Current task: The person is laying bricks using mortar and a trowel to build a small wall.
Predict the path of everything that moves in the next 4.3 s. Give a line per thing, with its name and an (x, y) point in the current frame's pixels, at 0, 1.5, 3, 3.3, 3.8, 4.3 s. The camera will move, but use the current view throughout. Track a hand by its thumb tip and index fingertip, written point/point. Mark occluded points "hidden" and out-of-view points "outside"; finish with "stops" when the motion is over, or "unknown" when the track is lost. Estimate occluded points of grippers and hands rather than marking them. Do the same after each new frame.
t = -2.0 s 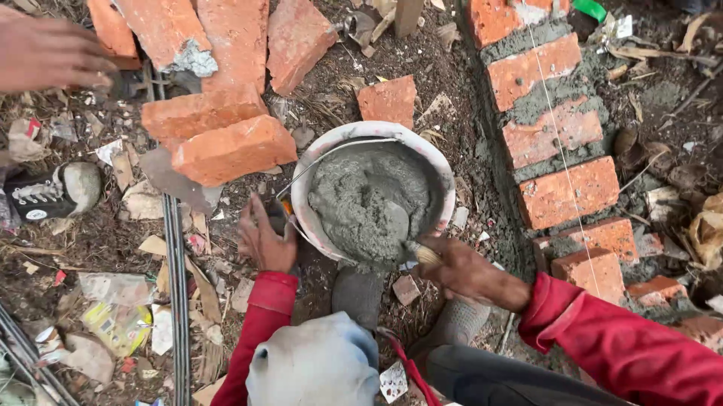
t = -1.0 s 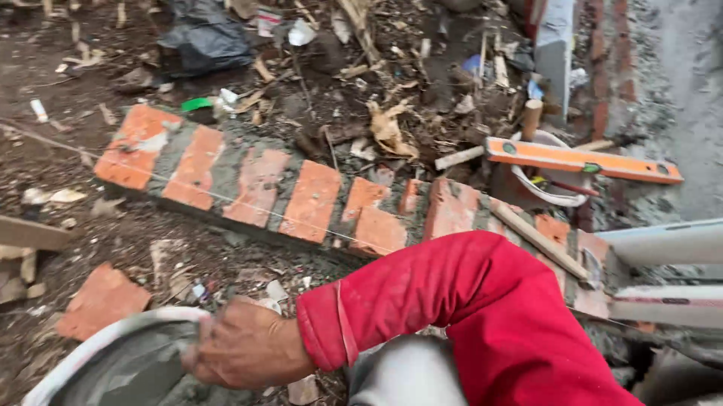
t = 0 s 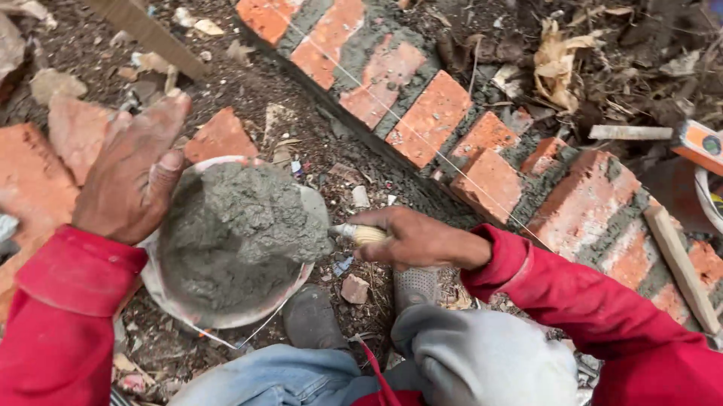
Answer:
white mortar bucket: (232, 242) (212, 212) (199, 259) (220, 226) (245, 199) (258, 198)
trowel with wooden handle: (316, 228) (287, 237) (255, 153) (255, 155) (276, 171) (311, 208)
left hand: (178, 153)/(182, 102) (159, 196)/(143, 169) (125, 214)/(115, 179) (161, 172)/(165, 146) (212, 136)/(221, 109) (229, 112)/(249, 106)
right hand: (362, 254)/(344, 236) (312, 254)/(294, 231) (266, 219)/(270, 204) (283, 229)/(298, 210) (309, 187)/(306, 171) (338, 246)/(335, 238)

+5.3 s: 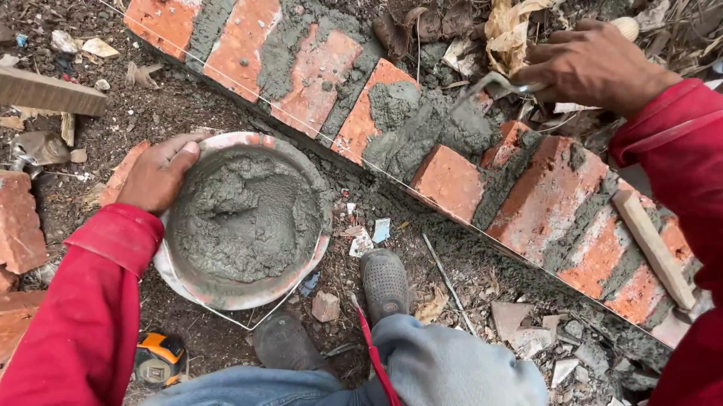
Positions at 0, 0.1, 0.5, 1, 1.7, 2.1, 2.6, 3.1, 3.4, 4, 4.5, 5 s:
white mortar bucket: (243, 221) (242, 222) (248, 224) (242, 231) (262, 205) (247, 210) (256, 224) (262, 214) (263, 203) (250, 232) (248, 235) (289, 139)
trowel with wooden handle: (480, 92) (478, 103) (428, 87) (445, 89) (289, 201) (299, 250) (401, 117) (300, 163) (301, 240) (340, 143) (317, 98) (374, 84)
left hand: (193, 148)/(203, 138) (194, 151)/(203, 140) (199, 155)/(204, 147) (188, 167)/(196, 156) (201, 155)/(200, 128) (185, 169)/(182, 135) (190, 175)/(198, 157) (213, 196)/(202, 157) (207, 190)/(192, 153) (163, 204)/(181, 187) (164, 200)/(180, 186) (218, 127)/(227, 118)
right hand: (530, 107)/(507, 86) (537, 108)/(517, 85) (477, 85)/(465, 67) (514, 69)/(507, 58) (320, 213)/(312, 193) (317, 263)/(325, 263) (427, 186)/(430, 154) (337, 192)/(327, 170) (317, 256)/(311, 239) (382, 212)/(366, 171) (358, 155)/(354, 128) (398, 131)/(414, 133)

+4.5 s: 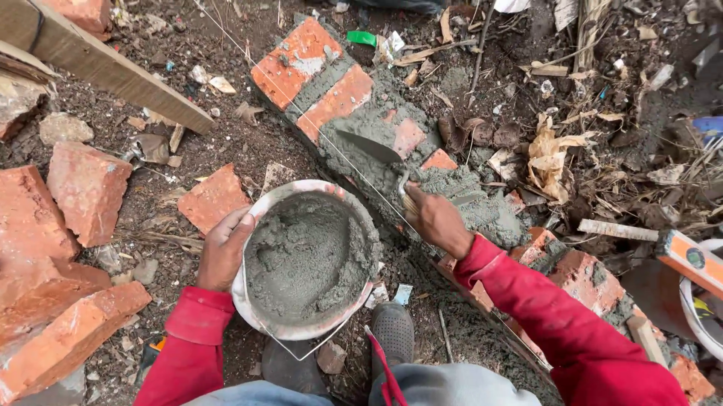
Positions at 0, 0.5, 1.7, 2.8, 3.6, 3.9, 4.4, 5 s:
white mortar bucket: (306, 259) (333, 187) (313, 244) (284, 229) (280, 233) (289, 232) (298, 248) (257, 274)
trowel with wooden handle: (384, 158) (437, 156) (348, 287) (338, 87) (317, 278) (361, 245) (343, 93) (377, 125)
left hand: (249, 215)/(258, 206) (278, 165)/(285, 159) (269, 238)/(255, 208) (235, 238)/(223, 205) (253, 237)/(240, 204) (237, 231)/(230, 207) (252, 273)/(231, 237) (199, 296)/(185, 264)
right hand: (410, 208)/(408, 186) (451, 195)/(459, 199) (356, 308)/(348, 300) (366, 151)/(368, 124) (327, 299)/(327, 287) (388, 287)/(380, 274) (373, 134)/(373, 101) (400, 125)/(409, 135)

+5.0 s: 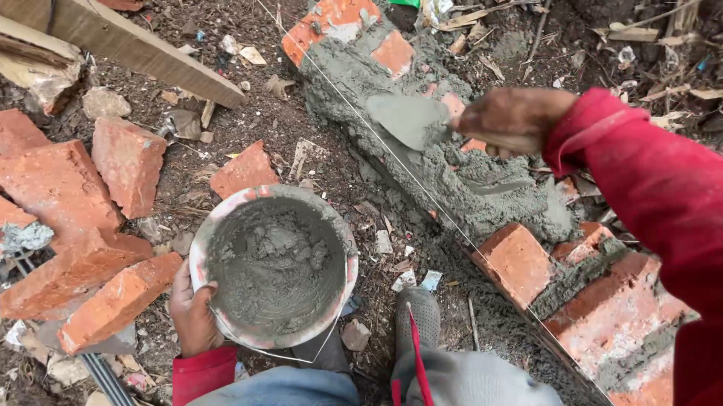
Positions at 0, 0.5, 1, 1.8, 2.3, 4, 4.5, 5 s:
white mortar bucket: (275, 266) (282, 263) (284, 258) (288, 232) (321, 310) stops
trowel with wooden handle: (424, 121) (323, 160) (377, 178) (444, 208) (316, 225) (354, 279) stops
orange brick: (119, 302) (119, 302) (119, 302) (130, 282) (137, 270) (472, 194) (476, 190) (469, 190)
brick with gray mortar patch: (19, 226) (19, 226) (19, 226) (19, 226) (19, 226) hidden (471, 114) (468, 114)
left hand: (214, 286)/(201, 251) (215, 279)/(200, 247) (266, 170)/(270, 128) (251, 155)/(242, 131) (186, 229)/(153, 195) unknown
right hand: (451, 124)/(458, 135) (344, 199)/(347, 199) (393, 212)/(397, 210) (458, 238)/(451, 243) (360, 264)/(352, 231) (456, 227)/(464, 165) (444, 228)/(461, 172) (445, 227)/(454, 180)

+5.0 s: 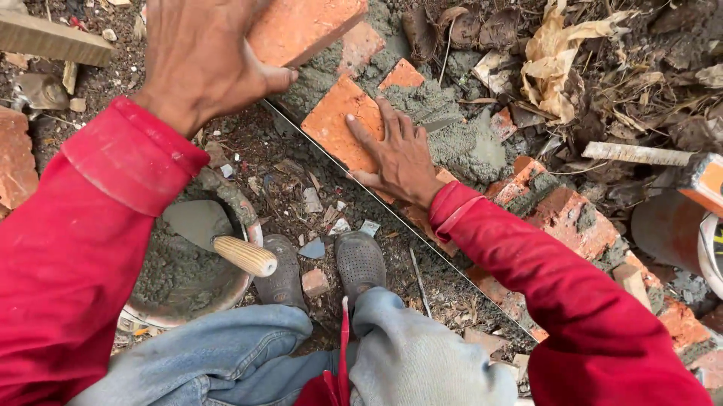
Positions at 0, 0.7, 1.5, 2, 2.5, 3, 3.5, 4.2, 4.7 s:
orange brick: (348, 130) (359, 151) (351, 229) stops
brick with gray mortar patch: (278, 22) (261, 23) (297, 50) (278, 59) (261, 89) (255, 83) (243, 80) (245, 88) (294, 95)
right hand: (352, 179)/(350, 119) (359, 185)/(358, 139) (327, 133)/outside (301, 128)/(302, 30) (268, 154)/(264, 71) (260, 139)/(265, 62) (254, 126)/(251, 57) (258, 124)/(245, 63) (254, 88)/(235, 44)

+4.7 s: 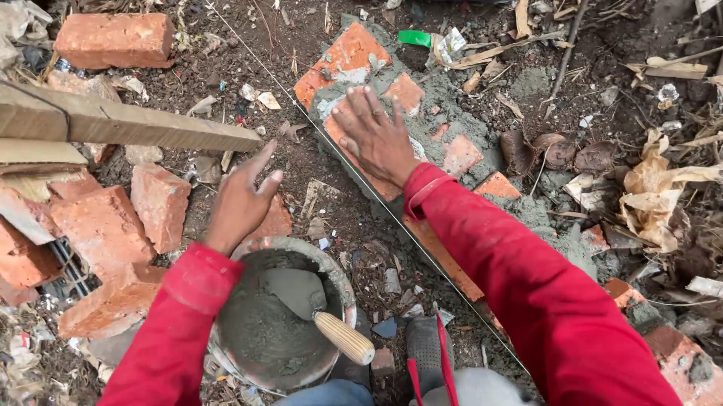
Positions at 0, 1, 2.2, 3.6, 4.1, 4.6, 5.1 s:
white mortar bucket: (280, 316) (280, 316) (280, 316) (233, 255) (199, 239) (233, 205) (238, 236)
trowel with wooden handle: (315, 310) (315, 310) (315, 310) (268, 255) (259, 276) (501, 228) (547, 170)
brick with gray mortar patch: (364, 147) (355, 146) (344, 100) stops
left hand: (277, 178)/(269, 145) (169, 309)/(157, 290) unknown
right hand: (338, 139)/(329, 106) (326, 157)/(311, 130) (649, 266)/(676, 227) (306, 262)/(287, 237) (276, 299)/(271, 284) (523, 316)/(522, 297) (558, 221)/(563, 204)

